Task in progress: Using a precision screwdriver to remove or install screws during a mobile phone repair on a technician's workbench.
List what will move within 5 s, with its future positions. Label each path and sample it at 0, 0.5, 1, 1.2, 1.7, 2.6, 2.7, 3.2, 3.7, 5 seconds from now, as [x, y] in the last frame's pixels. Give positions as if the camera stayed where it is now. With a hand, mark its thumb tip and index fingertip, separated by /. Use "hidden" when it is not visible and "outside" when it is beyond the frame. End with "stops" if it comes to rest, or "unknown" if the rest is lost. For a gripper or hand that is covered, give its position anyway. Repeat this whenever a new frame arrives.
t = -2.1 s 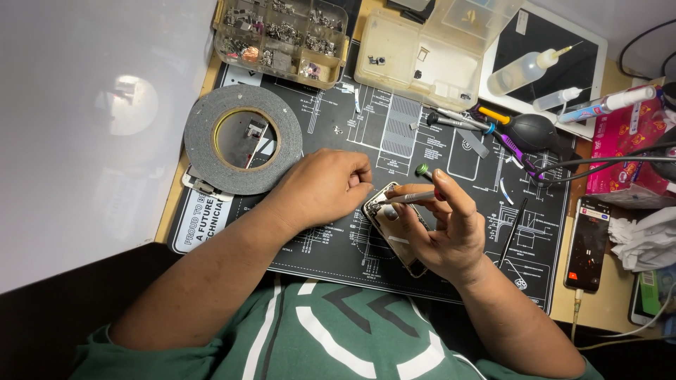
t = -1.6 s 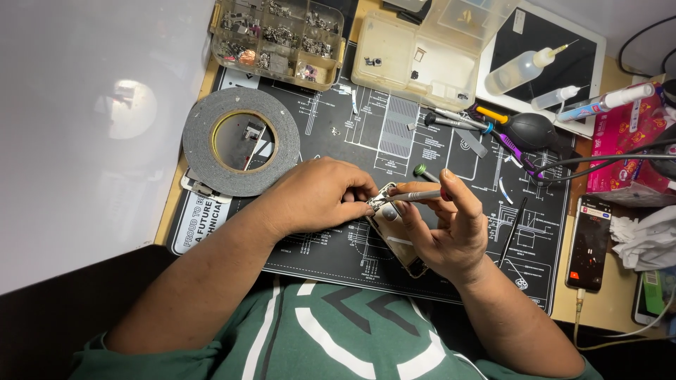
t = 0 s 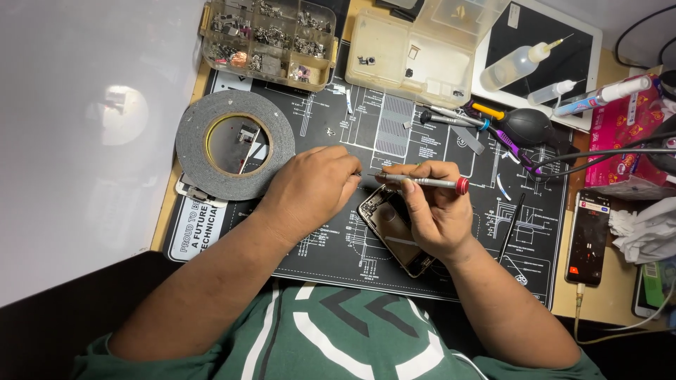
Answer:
red-capped precision screwdriver: [425, 182] [407, 182] [409, 183] [410, 182] [406, 183] [437, 175] [432, 179] [420, 197] [417, 197] [399, 197]
tiny metal phone component: hidden [358, 174] [361, 175] [360, 174] [360, 173] [365, 169] [366, 168] [371, 163] [371, 163] [365, 150]
left hand: [352, 172]/[350, 178] [350, 169]/[343, 185] [350, 170]/[347, 182] [349, 170]/[349, 178] [350, 168]/[350, 181] [361, 167]/[363, 177] [362, 168]/[367, 169] [368, 157]/[370, 161] [369, 157]/[371, 161] [364, 143]/[365, 148]
right hand: [402, 183]/[411, 177] [391, 181]/[398, 177] [392, 181]/[397, 178] [392, 179]/[397, 177] [388, 179]/[394, 177] [418, 170]/[424, 168] [412, 177]/[420, 172] [400, 188]/[414, 186] [397, 187]/[410, 185] [394, 201]/[382, 184]

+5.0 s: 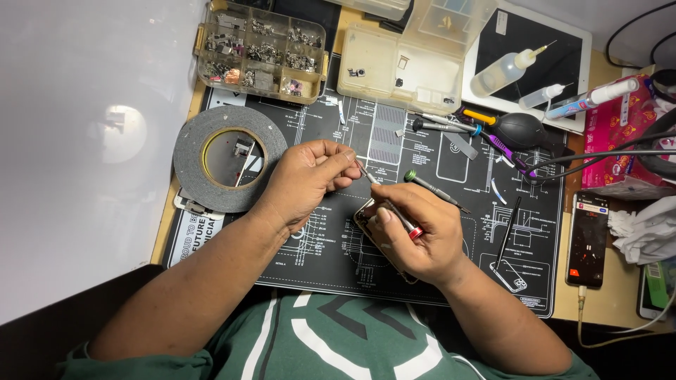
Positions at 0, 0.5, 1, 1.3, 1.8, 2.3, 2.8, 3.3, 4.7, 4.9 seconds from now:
red-capped precision screwdriver: [389, 204] [384, 184] [382, 179] [382, 179] [393, 187] [418, 184] [454, 171] [458, 196] stops
thin black pry stick: [508, 232] [508, 232] [508, 232] [508, 232] [508, 232] [508, 232] [508, 230] [508, 229] [457, 166] hidden
left hand: [353, 152]/[355, 157] [357, 153]/[358, 154] [358, 148]/[358, 150] [357, 147]/[358, 148] [358, 149]/[358, 150] [356, 149]/[356, 149] [367, 172]/[374, 163] [364, 173]/[378, 170] [363, 177]/[370, 165] [364, 177]/[370, 164]
right hand: [382, 209]/[370, 193] [398, 180]/[377, 191] [389, 185]/[377, 193] [390, 185]/[381, 190] [388, 189]/[384, 186] [406, 184]/[406, 175] [460, 179]/[462, 167] [515, 221]/[522, 234] [477, 173]/[472, 158] [462, 135]/[461, 120]

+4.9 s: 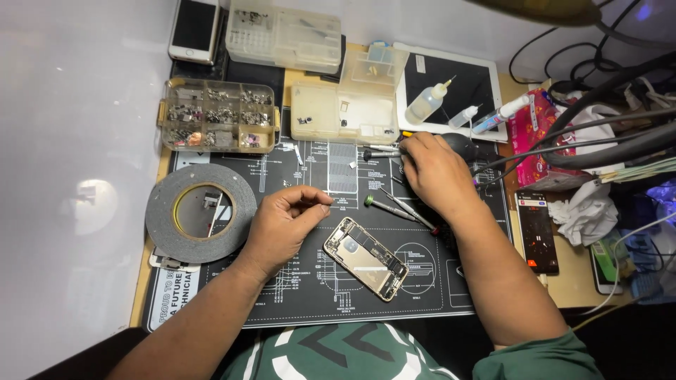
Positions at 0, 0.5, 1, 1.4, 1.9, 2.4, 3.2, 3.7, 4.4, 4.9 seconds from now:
blue-capped precision screwdriver: [387, 148] [403, 148] [403, 177] [377, 184] [358, 192] [352, 192] [348, 194] [342, 202] [350, 187] [370, 183]
left hand: [326, 209]/[330, 197] [320, 203]/[320, 194] [316, 217]/[320, 216] [311, 210]/[315, 203] [312, 204]/[315, 204] [313, 203]/[309, 216] [315, 203]/[306, 220] [315, 201]/[306, 218] [311, 207]/[311, 212] [314, 206]/[315, 208]
right hand: [407, 159]/[404, 148] [408, 157]/[412, 149] [395, 182]/[390, 184] [363, 190]/[358, 192] [344, 201]/[340, 194] [340, 199]/[336, 195] [340, 200]/[337, 195] [335, 211]/[332, 200] [341, 195]/[336, 193] [354, 191]/[352, 189]

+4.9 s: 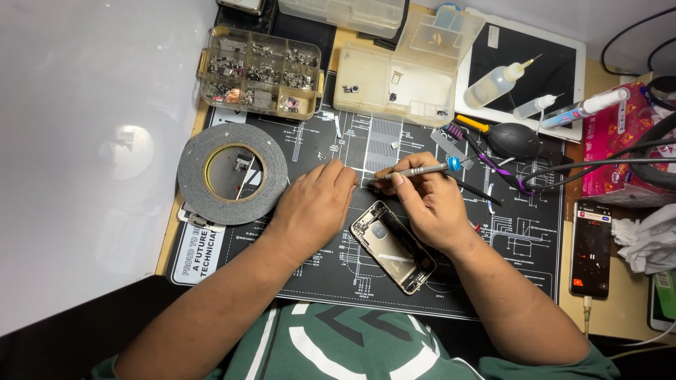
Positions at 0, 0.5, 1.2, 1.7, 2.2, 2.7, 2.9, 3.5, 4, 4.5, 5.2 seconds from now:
blue-capped precision screwdriver: [420, 171] [414, 176] [391, 187] [399, 173] [397, 172] [401, 170] [400, 171] [457, 150] stops
tiny metal phone component: hidden hidden [371, 199] [373, 201] [373, 202] [375, 193] [376, 193] hidden hidden [361, 216] hidden
left hand: [349, 185]/[349, 186] [365, 194]/[370, 193] [368, 196]/[369, 186] [371, 197]/[371, 189] [371, 196]/[373, 194] [369, 193]/[371, 181] [373, 195]/[372, 179] [339, 162]/[353, 155] [347, 204]/[358, 193] [351, 217]/[353, 201] [346, 224]/[349, 216]
right hand: [396, 175]/[394, 172] [396, 190]/[385, 185] [377, 202]/[374, 197] [376, 202]/[375, 202] [373, 199]/[373, 201] [379, 193]/[376, 193] [379, 193]/[376, 193] [461, 158]/[461, 149] [433, 167]/[430, 155] [365, 219]/[366, 216] [369, 231]/[372, 226]

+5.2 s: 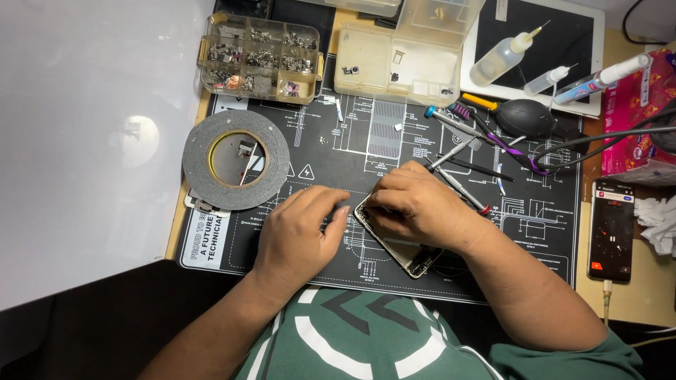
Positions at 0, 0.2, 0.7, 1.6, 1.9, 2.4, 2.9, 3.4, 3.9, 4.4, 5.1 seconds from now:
red-capped precision screwdriver: [463, 191] [463, 191] [463, 191] [463, 191] [463, 191] [463, 191] [463, 191] [450, 181] [498, 187] [471, 191] [412, 166]
left hand: [346, 206]/[349, 198] [348, 218]/[350, 213] [349, 226]/[355, 221] [354, 225]/[356, 221] [354, 225]/[356, 221] [357, 224]/[357, 214] [350, 220]/[350, 195] [351, 222]/[351, 194] [352, 223]/[352, 195] [375, 222]/[372, 198] [379, 180]/[385, 176]
right hand: [370, 214]/[373, 208] [369, 216]/[369, 211] [368, 217]/[370, 211] [374, 219]/[367, 215] [374, 219]/[366, 214] [393, 202]/[388, 196] [486, 189]/[483, 188] [454, 201]/[445, 180] [493, 206]/[487, 196] [457, 202]/[448, 198] [417, 191]/[415, 188]

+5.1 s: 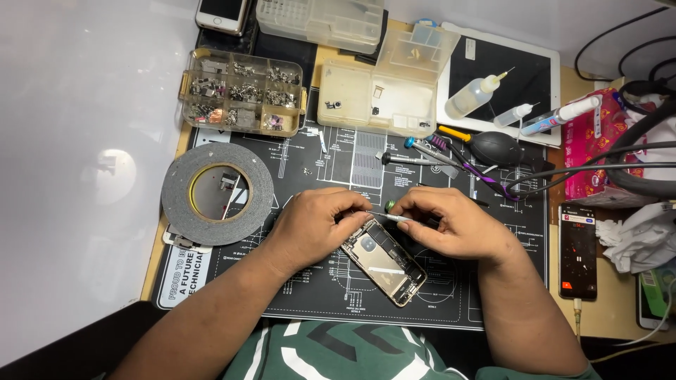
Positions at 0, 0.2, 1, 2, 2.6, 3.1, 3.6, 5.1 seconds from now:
red-capped precision screwdriver: [398, 218] [397, 218] [409, 173] [393, 170] [416, 162] [496, 200] [427, 236] [382, 133]
left hand: [363, 212]/[369, 208] [361, 213]/[368, 210] [345, 197]/[352, 195] [334, 186]/[336, 193] [327, 192]/[337, 186] [367, 283]/[398, 224] [345, 256]/[335, 218] [337, 250]/[334, 220]
right hand: [400, 223]/[398, 220] [400, 222]/[397, 219] [404, 182]/[406, 168] [391, 167]/[377, 148] [392, 151]/[386, 148] [439, 192]/[433, 188] [397, 228]/[390, 225] [365, 131]/[359, 115]

